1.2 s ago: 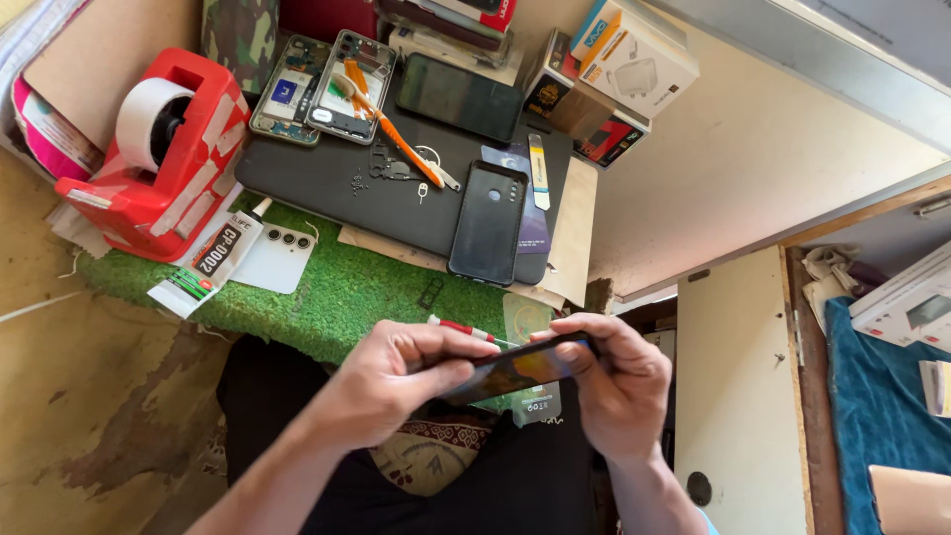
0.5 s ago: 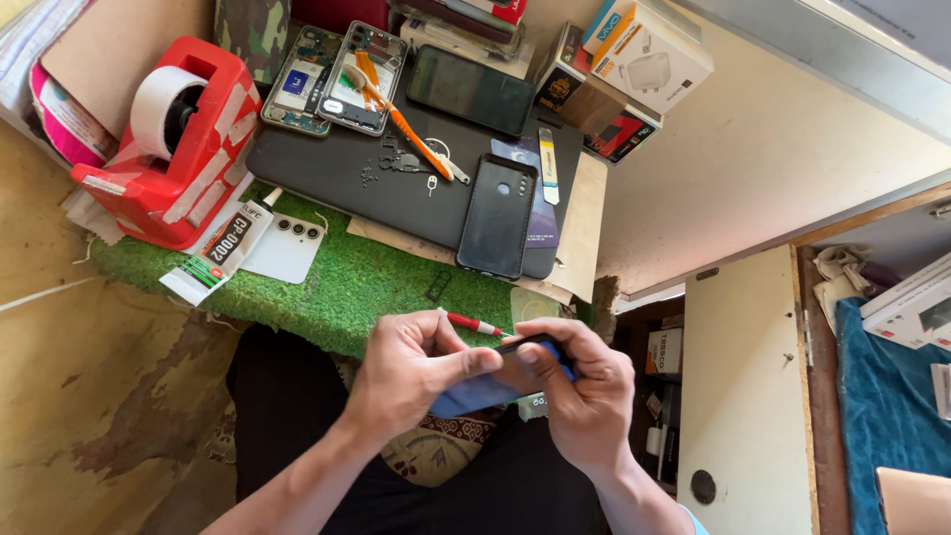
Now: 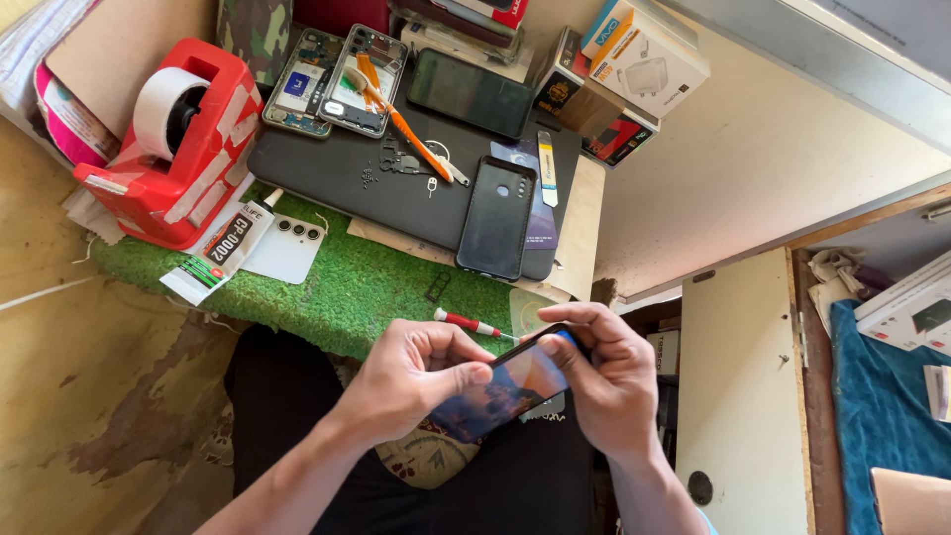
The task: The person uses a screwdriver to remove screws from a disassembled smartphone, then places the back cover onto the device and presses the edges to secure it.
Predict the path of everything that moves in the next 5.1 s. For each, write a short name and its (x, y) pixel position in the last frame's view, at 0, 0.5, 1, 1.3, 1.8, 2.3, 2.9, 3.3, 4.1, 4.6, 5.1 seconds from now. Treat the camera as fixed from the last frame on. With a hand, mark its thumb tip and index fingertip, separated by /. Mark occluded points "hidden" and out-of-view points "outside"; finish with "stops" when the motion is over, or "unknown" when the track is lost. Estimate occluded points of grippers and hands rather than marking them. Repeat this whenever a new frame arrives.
smartphone with red back cover: (502, 386) (496, 393) (471, 416) (495, 379) (499, 385) (499, 387) (519, 394) (510, 400) (491, 417) (512, 351) (526, 353)
left hand: (493, 371)/(497, 363) (478, 386)/(493, 369) (480, 339)/(477, 385) (477, 367)/(488, 354) (465, 362)/(480, 340) (485, 363)/(454, 365) (462, 347)/(469, 341) (476, 358)/(460, 360) (478, 386)/(497, 367) (444, 332)/(456, 311) (476, 352)/(436, 354)
right hand: (546, 338)/(543, 314) (544, 339)/(551, 309) (512, 360)/(527, 321) (530, 353)/(556, 307) (507, 373)/(509, 360) (494, 388)/(499, 366) (516, 377)/(521, 368) (499, 389)/(502, 369) (474, 414)/(469, 353) (542, 364)/(552, 330) (547, 353)/(560, 329)

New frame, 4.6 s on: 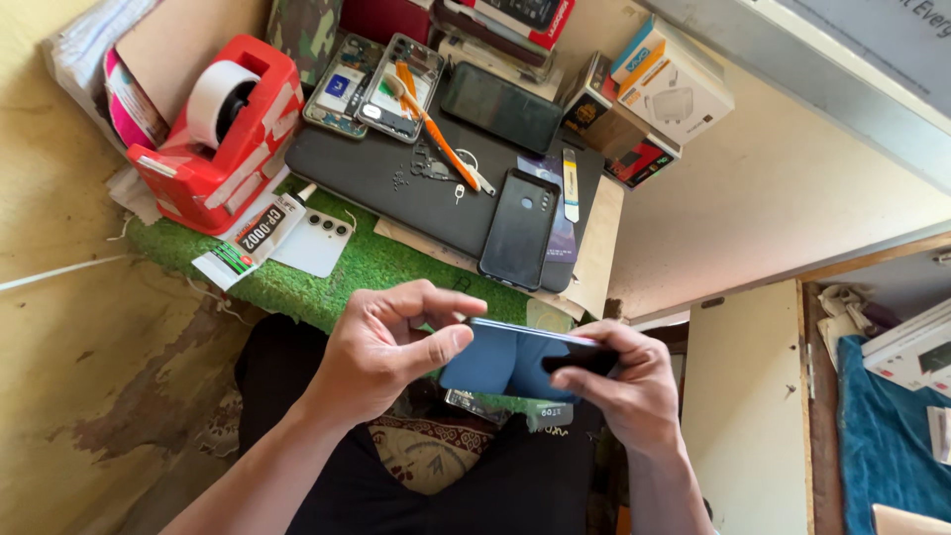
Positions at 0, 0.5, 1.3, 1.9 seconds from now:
smartphone with red back cover: (526, 361) (540, 364) (544, 362) (505, 371)
left hand: (463, 336)/(475, 317) (491, 358)/(451, 358) (466, 360)/(486, 340) (516, 378)/(444, 354)
right hand: (553, 377)/(564, 344) (560, 365)/(574, 343) (572, 354)/(587, 336) (515, 372)/(529, 352)

